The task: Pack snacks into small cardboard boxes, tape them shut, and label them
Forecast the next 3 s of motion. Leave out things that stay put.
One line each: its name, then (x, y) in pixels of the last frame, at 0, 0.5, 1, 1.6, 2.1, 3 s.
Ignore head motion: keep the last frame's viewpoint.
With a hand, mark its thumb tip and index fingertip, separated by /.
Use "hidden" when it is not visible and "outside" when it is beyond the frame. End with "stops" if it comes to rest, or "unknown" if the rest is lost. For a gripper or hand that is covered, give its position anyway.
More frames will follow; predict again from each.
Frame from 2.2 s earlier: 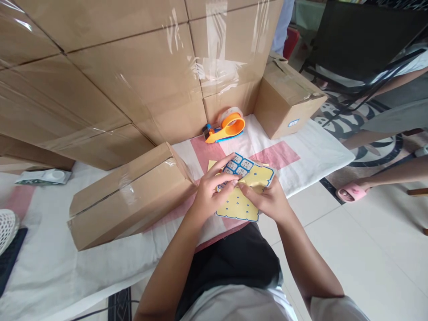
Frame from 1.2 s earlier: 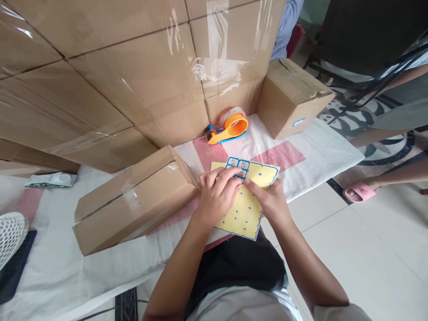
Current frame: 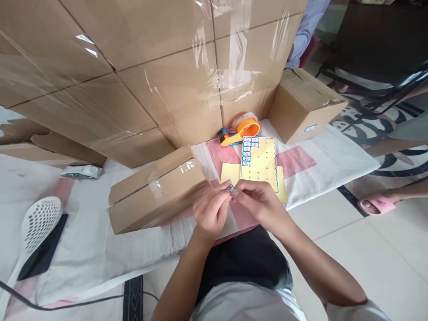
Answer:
small taped cardboard box: (158, 190) (158, 190) (158, 190) (158, 185) (137, 191) (243, 142)
small blue and white label sticker: (231, 188) (229, 199) (222, 173) (192, 159) (157, 158) (154, 226)
left hand: (226, 197)/(232, 192) (225, 201)/(226, 198) unknown
right hand: (230, 194)/(234, 205) (234, 201)/(232, 203) (227, 169)/(225, 177) (196, 156)/(200, 165) (163, 155)/(166, 165) (178, 215)/(176, 202)

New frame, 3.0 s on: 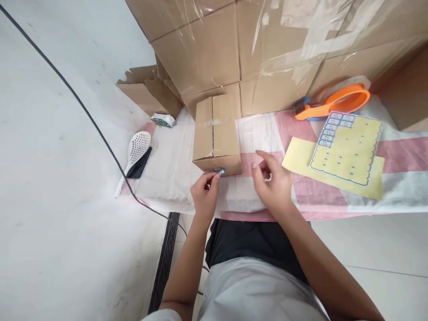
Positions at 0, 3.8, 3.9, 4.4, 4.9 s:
small narrow cardboard box: (150, 92) (137, 118) (177, 175) hidden hidden
left hand: (218, 174)/(219, 175) (106, 138)/(102, 151) (120, 174)/(124, 177) (170, 126)/(167, 111) (165, 128)/(160, 120)
right hand: (252, 165)/(251, 153) (256, 145)/(264, 103) (241, 148)/(234, 111) unknown

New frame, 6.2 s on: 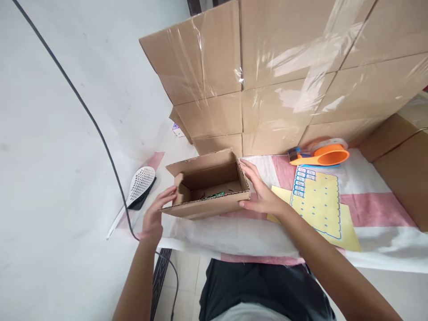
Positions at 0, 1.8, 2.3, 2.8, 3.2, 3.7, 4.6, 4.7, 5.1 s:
small narrow cardboard box: (207, 185) (212, 191) (228, 182) (221, 182) stops
orange tape dispenser: (322, 154) (322, 154) (318, 153) (315, 173) (325, 185) (339, 201) (321, 210) (321, 212) (318, 213)
left hand: (141, 228)/(174, 196) (219, 209)/(210, 187) (238, 193)/(227, 177) (261, 172)/(263, 171) (297, 195)/(296, 200) (309, 212)/(306, 217) (318, 242)/(293, 234) (318, 242)/(293, 234) (310, 230)/(288, 226)
right hand: (237, 204)/(238, 164) (297, 178)/(300, 164) (318, 154)/(317, 162) (325, 175)/(328, 193) (329, 189)/(320, 196) (345, 207)/(341, 217) (342, 204)/(343, 223) stops

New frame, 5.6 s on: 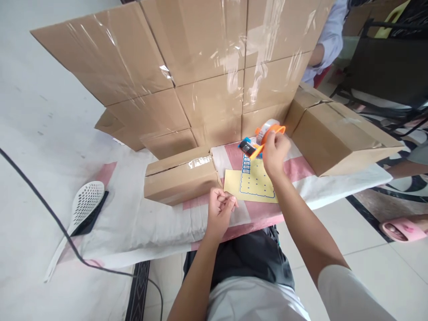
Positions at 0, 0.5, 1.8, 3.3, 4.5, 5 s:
orange tape dispenser: (262, 138) (243, 140) stops
strip of clear tape: (231, 198) (221, 193) (184, 170) (181, 163) hidden hidden
left hand: (233, 194)/(222, 199) (224, 191)/(214, 197) (162, 168)/(163, 153) (177, 181)/(186, 172) (239, 194)/(240, 178) (265, 209)/(260, 188)
right hand: (273, 129)/(269, 145) (245, 141)/(246, 148) (185, 160)/(191, 168) (179, 161)/(185, 149) (269, 172)/(275, 167) (261, 174)/(261, 175)

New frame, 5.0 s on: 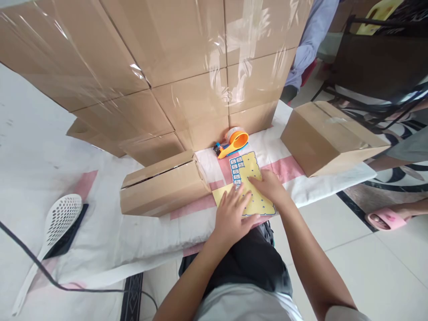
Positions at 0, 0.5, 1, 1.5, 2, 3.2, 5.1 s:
yellow label sheet with blue-bordered stickers: (251, 183) (266, 183) (255, 195) (247, 218) (243, 229) (246, 172) (246, 172)
small narrow cardboard box: (164, 185) (164, 185) (164, 185) (164, 185) (164, 185) (164, 185) (140, 207)
small blue and white label sticker: hidden (260, 164) (260, 164) (255, 181) (248, 200) (202, 194) (171, 235)
left hand: (256, 214)/(250, 192) (245, 200)/(240, 186) (236, 211)/(239, 197) (246, 199)/(253, 189) (251, 205)/(248, 195) (198, 198)/(186, 184) (146, 190)/(121, 207)
right hand: (250, 177)/(250, 178) (251, 201)/(248, 185) (273, 192)/(266, 186) (256, 202)/(253, 200) (253, 199)/(247, 210) (222, 170)/(221, 175) (174, 240)/(173, 239)

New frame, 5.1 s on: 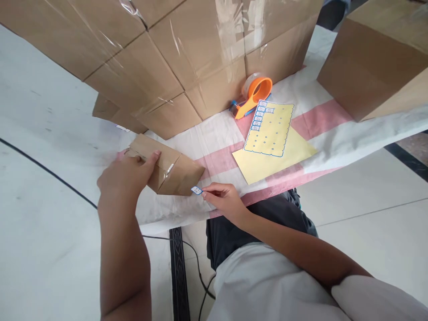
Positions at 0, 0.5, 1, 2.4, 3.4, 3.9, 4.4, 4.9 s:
small narrow cardboard box: (165, 167) (179, 166) (191, 166) (190, 156) (174, 164) (168, 168) (169, 171) (360, 135)
small blue and white label sticker: (197, 190) (199, 198) (219, 184) (211, 154) (210, 158) hidden hidden hidden
right hand: (200, 194)/(199, 194) (204, 201)/(202, 204) (224, 184)/(221, 188) (209, 151)/(211, 157) (215, 174)/(208, 165) (202, 187)/(196, 133) (197, 188)/(187, 132) (356, 185)/outside

